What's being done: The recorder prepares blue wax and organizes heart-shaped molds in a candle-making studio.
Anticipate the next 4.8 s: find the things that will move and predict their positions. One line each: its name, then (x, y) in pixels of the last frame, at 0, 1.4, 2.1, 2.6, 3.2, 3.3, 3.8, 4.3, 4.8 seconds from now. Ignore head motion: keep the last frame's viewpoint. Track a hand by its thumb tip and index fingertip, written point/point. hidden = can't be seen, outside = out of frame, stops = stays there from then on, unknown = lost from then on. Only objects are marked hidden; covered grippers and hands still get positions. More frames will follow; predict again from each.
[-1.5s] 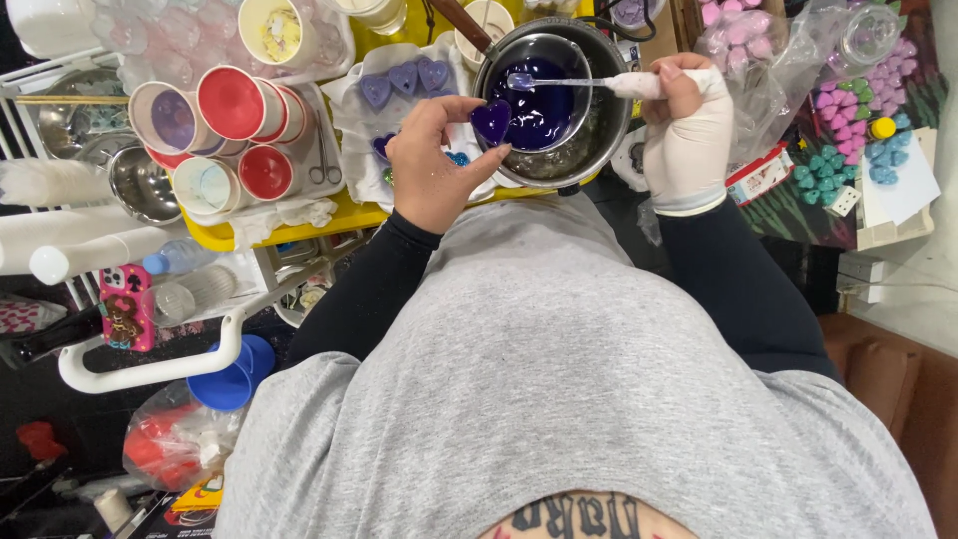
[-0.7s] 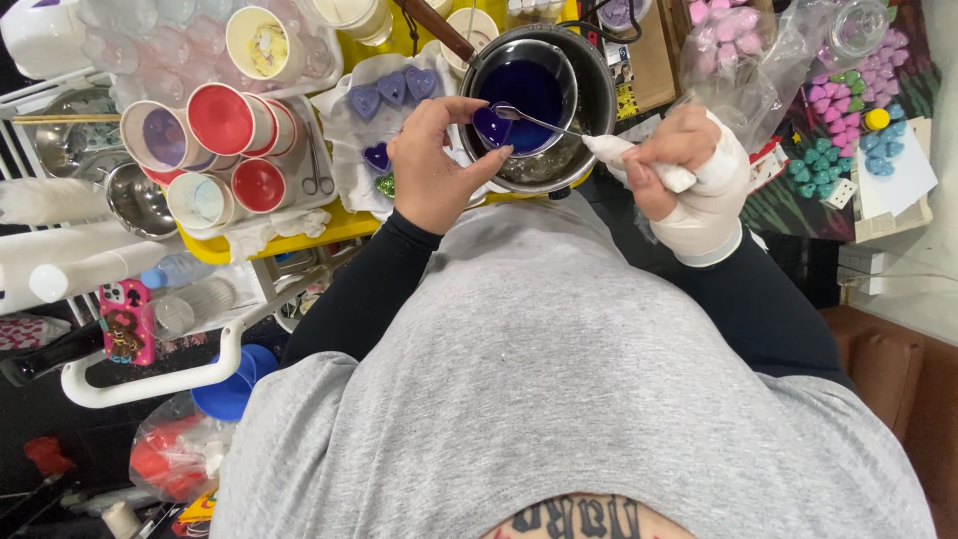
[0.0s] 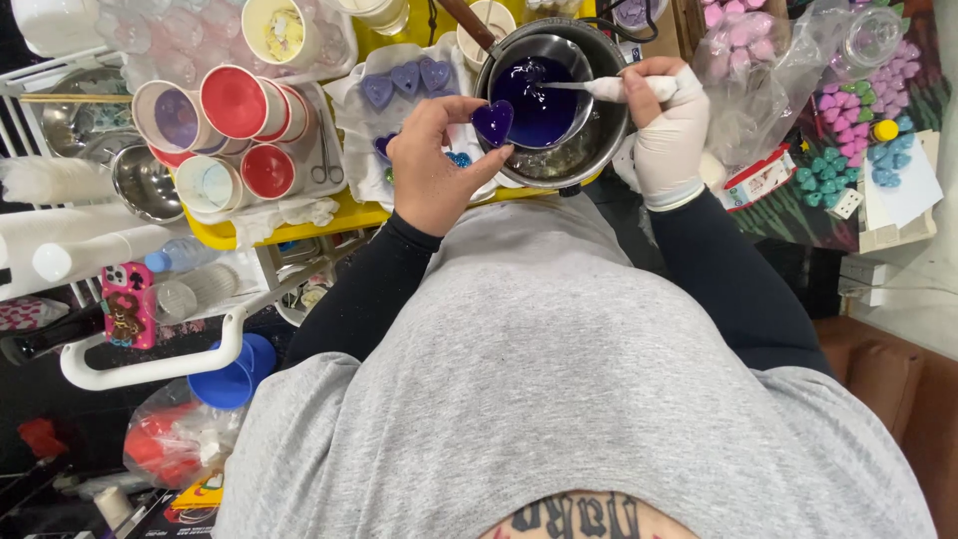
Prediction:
metal spoon with white wrapped handle: (599, 88) (599, 149) (601, 83) (618, 81) (646, 114) (641, 126) (664, 109) (648, 87) (665, 84)
dark purple heart mold: (493, 121) (500, 126) (496, 122) (498, 118) (519, 107) (519, 106) (523, 98) (521, 101) (517, 113)
left hand: (506, 151)/(480, 112) (509, 156)/(486, 114) (510, 150)/(485, 110) (511, 147)/(485, 108) (530, 136)/(507, 89) (529, 135)/(505, 88) (532, 124)/(511, 80) (533, 132)/(507, 85) (534, 140)/(504, 102)
right hand: (633, 74)/(632, 69) (632, 162)/(644, 164) (636, 73)/(636, 66) (671, 66)/(668, 62) (701, 114)/(709, 106) (688, 136)/(699, 135) (744, 110)/(747, 100) (670, 110)/(677, 112) (693, 113)/(703, 90)

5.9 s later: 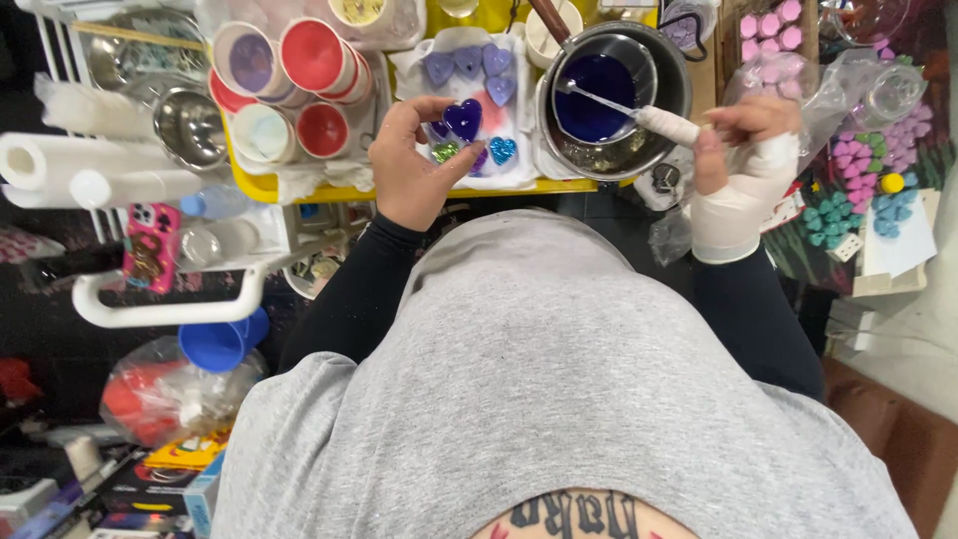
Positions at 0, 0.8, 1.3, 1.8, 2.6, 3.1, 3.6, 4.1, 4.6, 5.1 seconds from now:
metal spoon with white wrapped handle: (644, 115) (512, 44) stops
dark purple heart mold: (463, 118) (431, 94) (419, 90) (421, 88) (424, 85) (421, 85) (422, 81) (423, 81) (424, 81) (433, 94)
lavender heart mold: (500, 87) (500, 87) (500, 87) (500, 87) (500, 87) (500, 87) (500, 87) (489, 82) (465, 80) (447, 76)
left hand: (477, 146)/(448, 104) (439, 125)/(418, 80) (424, 117)/(411, 73) (410, 143)/(400, 92) (423, 116)/(420, 87) (421, 117)/(420, 89) (428, 100)/(427, 68) (451, 78)/(452, 46) (418, 66)/(438, 53) (394, 62)/(428, 48)
right hand: (701, 131)/(714, 125) (417, 120)/(430, 65) (408, 109)/(418, 56) (407, 105)/(423, 59) (407, 97)/(425, 60) (405, 100)/(424, 59) (406, 97)/(423, 58) (406, 99)/(429, 55) (408, 100)/(430, 56) (420, 109)/(439, 73)

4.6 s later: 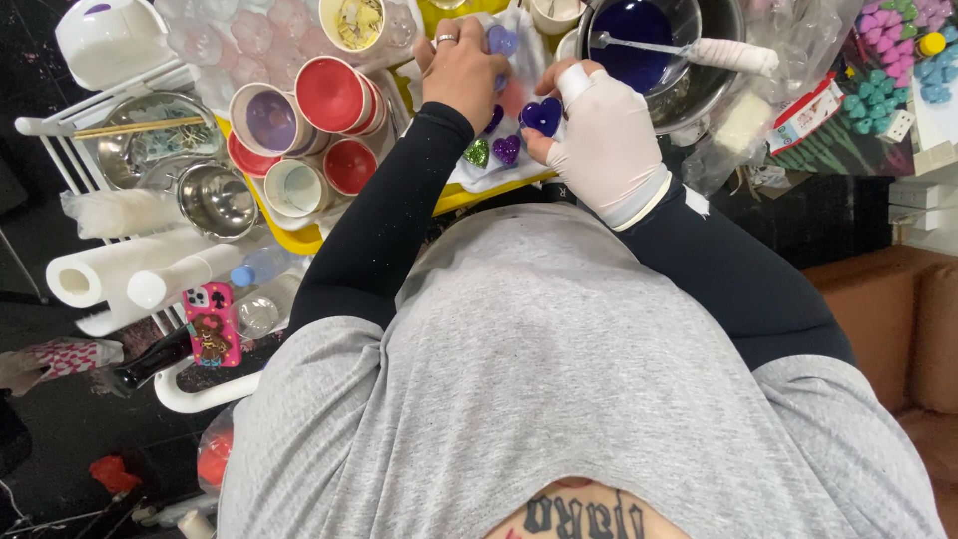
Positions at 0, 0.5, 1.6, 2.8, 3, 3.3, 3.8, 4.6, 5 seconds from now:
dark purple heart mold: (540, 115) (549, 126) (548, 109) hidden hidden hidden hidden (617, 128) (617, 128)
lavender heart mold: (501, 79) (502, 87) (616, 117) stops
left hand: (488, 90)/(505, 71) (470, 95)/(502, 71) (480, 177)/(496, 156) (486, 183)/(498, 163) (487, 183)/(498, 163) (490, 185)/(497, 164) (494, 188)/(496, 165) (479, 189)/(470, 173) (509, 141)/(493, 107)
right hand: (525, 139)/(545, 90) (529, 141)/(547, 101) (541, 115)/(555, 83) (569, 122)/(569, 85) (571, 124)/(571, 82) (566, 120)/(569, 97) (581, 141)/(569, 118) (511, 183)/(518, 169) (741, 126)/(713, 121)

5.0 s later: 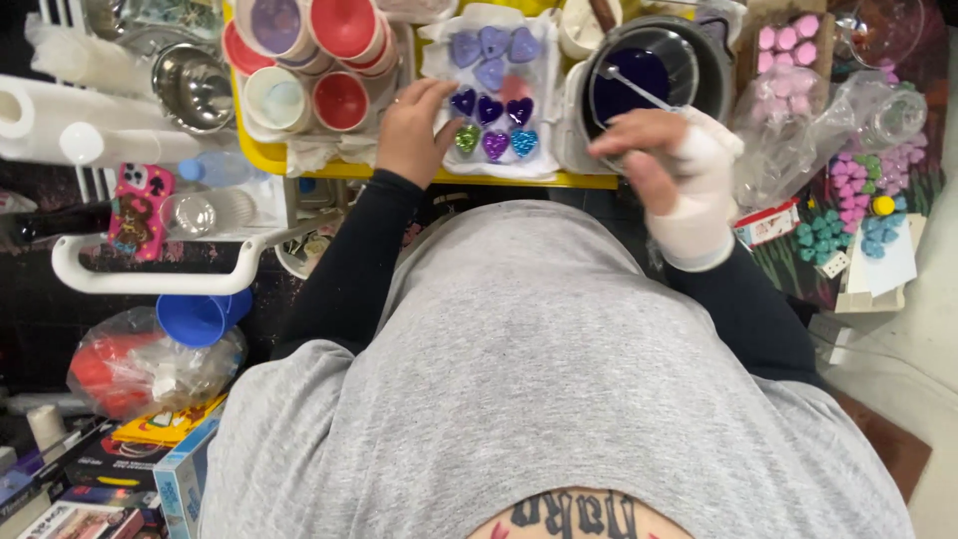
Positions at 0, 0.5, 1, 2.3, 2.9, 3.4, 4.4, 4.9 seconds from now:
metal spoon with white wrapped handle: (665, 106) (665, 106) (665, 106) (665, 106) (637, 126) (636, 112) (691, 104) (656, 98)
left hand: (458, 123)/(452, 84) (461, 129)/(461, 91) (454, 126)/(457, 89) (432, 63)/(447, 40) (527, 28)/outside (532, 26)/outside (487, 44)/(497, 15) (408, 132)/(402, 116)
right hand: (628, 157)/(611, 148) (738, 208)/(717, 203) (714, 196)/(695, 195) (633, 176)/(690, 114) (634, 163)/(643, 150) (643, 139)/(649, 133) (659, 130)/(672, 100) (644, 116)/(660, 101)

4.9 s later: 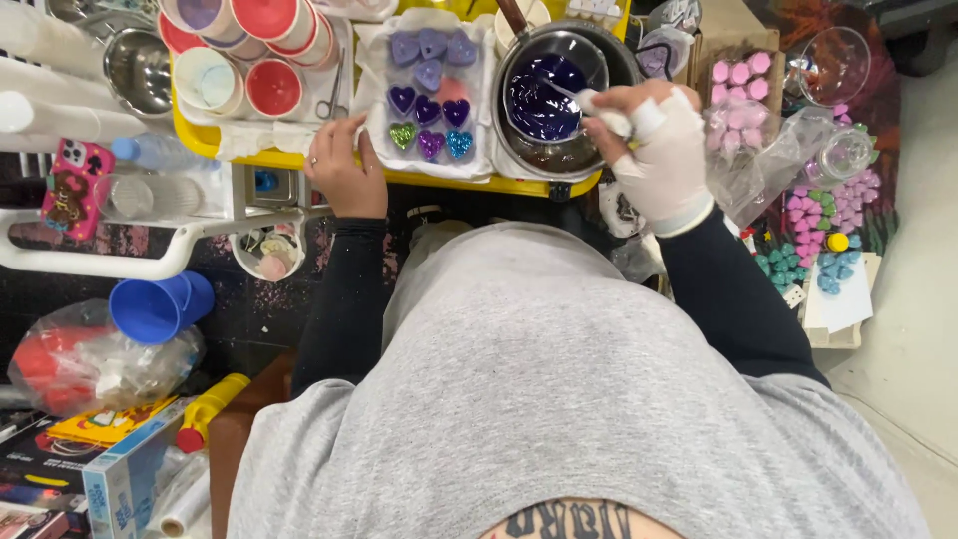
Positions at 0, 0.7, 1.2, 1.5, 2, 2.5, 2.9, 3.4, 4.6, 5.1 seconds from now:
metal spoon with white wrapped handle: (585, 102) (593, 133) (577, 136) (535, 132) (530, 142) (527, 130) (547, 105) (559, 101) (582, 89) (583, 92)
white paper cup with pale blue residue: (207, 81) (207, 81) (207, 81) (207, 81) (207, 81) (207, 81) (207, 81) (207, 81) (135, 74) (214, 92)
left hand: (365, 135)/(358, 118) (360, 135)/(354, 116) (352, 135)/(345, 123) (350, 136)/(344, 125) (363, 143)/(360, 128) (357, 146)/(357, 125) (355, 148)/(354, 122) (275, 139)/(228, 130) (173, 90)/(59, 80) (268, 116)/(166, 74)
right hand: (587, 124)/(601, 110) (596, 139)/(607, 137) (580, 149)/(588, 140) (538, 155)/(544, 141) (543, 149)/(551, 144) (537, 140)/(552, 140) (567, 115)/(580, 113) (582, 116)/(594, 115) (621, 98)/(631, 93) (622, 98)/(633, 95)

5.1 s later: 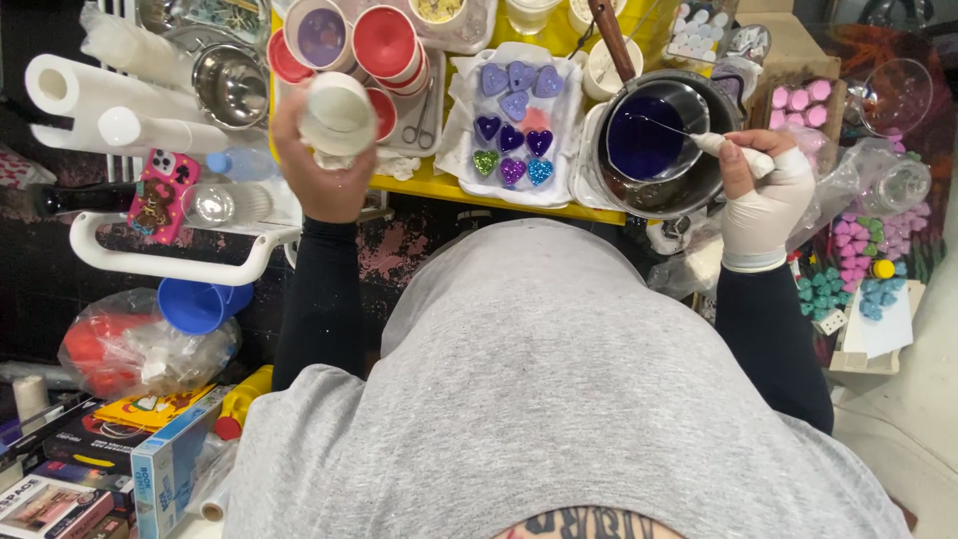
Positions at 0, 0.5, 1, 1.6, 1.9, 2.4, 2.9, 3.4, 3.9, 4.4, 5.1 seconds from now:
white paper cup with pale blue residue: (338, 117) (419, 127) (417, 123) (417, 123) (417, 123) (417, 123) (417, 123) (433, 128) (424, 151) (416, 146) (417, 141)
paper cup with pale green wax: (317, 107) (317, 107) (317, 107) (293, 109) (257, 60) (261, 46) stops
left hand: (370, 137)/(290, 95) (443, 153)/(391, 107) (345, 135)/(292, 102) (329, 122)/(250, 91) (290, 79)/(184, 43) (303, 98)/(211, 60) (428, 150)/(414, 138) (444, 159)/(417, 150) (450, 162)/(423, 165) (437, 169)/(425, 142) (373, 152)/(325, 103)
right hand: (726, 145)/(736, 142) (727, 154)/(738, 149) (724, 149)/(734, 146) (724, 148)/(732, 144) (723, 149)/(732, 145) (720, 149)/(731, 146) (727, 150)/(738, 148) (729, 150)/(740, 145) (727, 155)/(735, 153) (721, 166)/(730, 165) (713, 160)/(720, 160)

